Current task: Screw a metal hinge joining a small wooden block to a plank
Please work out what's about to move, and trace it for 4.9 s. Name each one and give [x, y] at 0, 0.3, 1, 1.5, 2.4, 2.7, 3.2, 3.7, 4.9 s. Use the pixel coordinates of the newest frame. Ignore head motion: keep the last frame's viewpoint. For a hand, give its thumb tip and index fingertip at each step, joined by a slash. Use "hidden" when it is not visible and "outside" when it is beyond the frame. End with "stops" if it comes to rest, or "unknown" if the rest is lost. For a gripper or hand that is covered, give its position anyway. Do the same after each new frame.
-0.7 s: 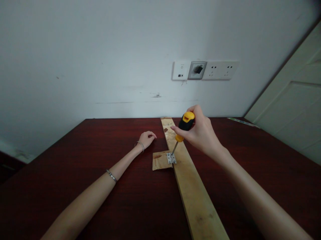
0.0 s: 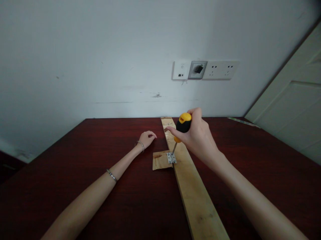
left hand: [153, 137]/[157, 138] [153, 137]/[157, 138] [153, 137]/[157, 138] [152, 137]/[156, 139] [153, 137]/[157, 138] [165, 147]/[167, 144] [171, 157]/[172, 154] [174, 147]/[176, 142] [177, 136]/[178, 132]
right hand: [169, 128]/[184, 117] [171, 129]/[181, 120] [176, 129]/[180, 114] [180, 130]/[181, 108] [178, 125]/[179, 112] [186, 127]/[181, 107] [180, 127]/[181, 111] [182, 130]/[181, 108] [178, 128]/[175, 106]

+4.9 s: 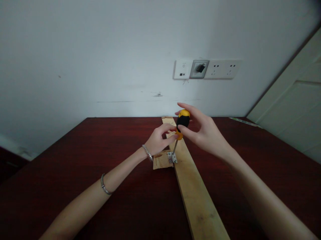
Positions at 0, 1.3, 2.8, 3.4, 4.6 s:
left hand: [178, 136]/[179, 132] [180, 135]/[180, 133] [156, 133]/[158, 133] stops

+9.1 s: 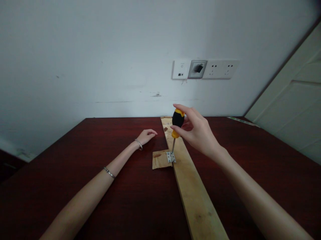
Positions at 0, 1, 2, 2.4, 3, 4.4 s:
yellow and black screwdriver: [177, 129] [177, 130] [176, 131] [176, 129] [175, 130] [195, 137]
left hand: [155, 135]/[157, 135] [154, 135]/[157, 135] [154, 135]/[157, 135] [154, 135]/[157, 135] [154, 135]/[157, 135] [170, 150]/[170, 151]
right hand: [174, 126]/[173, 106] [179, 127]/[175, 104] [173, 128]/[172, 109] [178, 126]/[176, 106] [178, 129]/[172, 108] [189, 126]/[191, 122]

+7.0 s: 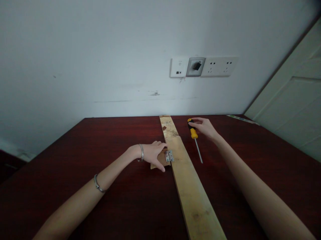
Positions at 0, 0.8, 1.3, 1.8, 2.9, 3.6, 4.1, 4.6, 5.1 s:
yellow and black screwdriver: [194, 135] [190, 121] [181, 121] [176, 124] [175, 128] [173, 127] [173, 128] [171, 129] [174, 129]
left hand: [163, 171]/[169, 148] [163, 172]/[167, 150] [164, 171]/[165, 152] [164, 170]/[164, 154] stops
right hand: [189, 123]/[189, 120] [189, 107]/[194, 97] [182, 114]/[192, 94] [175, 120]/[181, 100] [171, 125]/[177, 107] [175, 124]/[171, 105] [171, 125]/[174, 104] [172, 127]/[170, 109] [175, 124]/[172, 110]

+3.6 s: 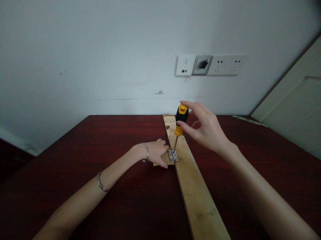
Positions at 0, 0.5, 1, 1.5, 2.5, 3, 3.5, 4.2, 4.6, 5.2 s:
yellow and black screwdriver: [180, 126] [179, 127] [178, 127] [181, 128] [180, 128] [179, 127] [197, 121] [201, 125] stops
left hand: [168, 170]/[167, 153] [168, 170]/[167, 153] [168, 170]/[167, 153] [167, 169]/[167, 153] [167, 169]/[167, 152] [167, 169]/[167, 152] [172, 161]/[172, 148] [175, 152]/[172, 153] stops
right hand: [181, 123]/[178, 104] [177, 124]/[181, 103] [179, 126]/[177, 107] [181, 123]/[179, 108] [177, 126]/[173, 110] [181, 125]/[177, 104] [195, 113]/[201, 90] [196, 112]/[200, 99] stops

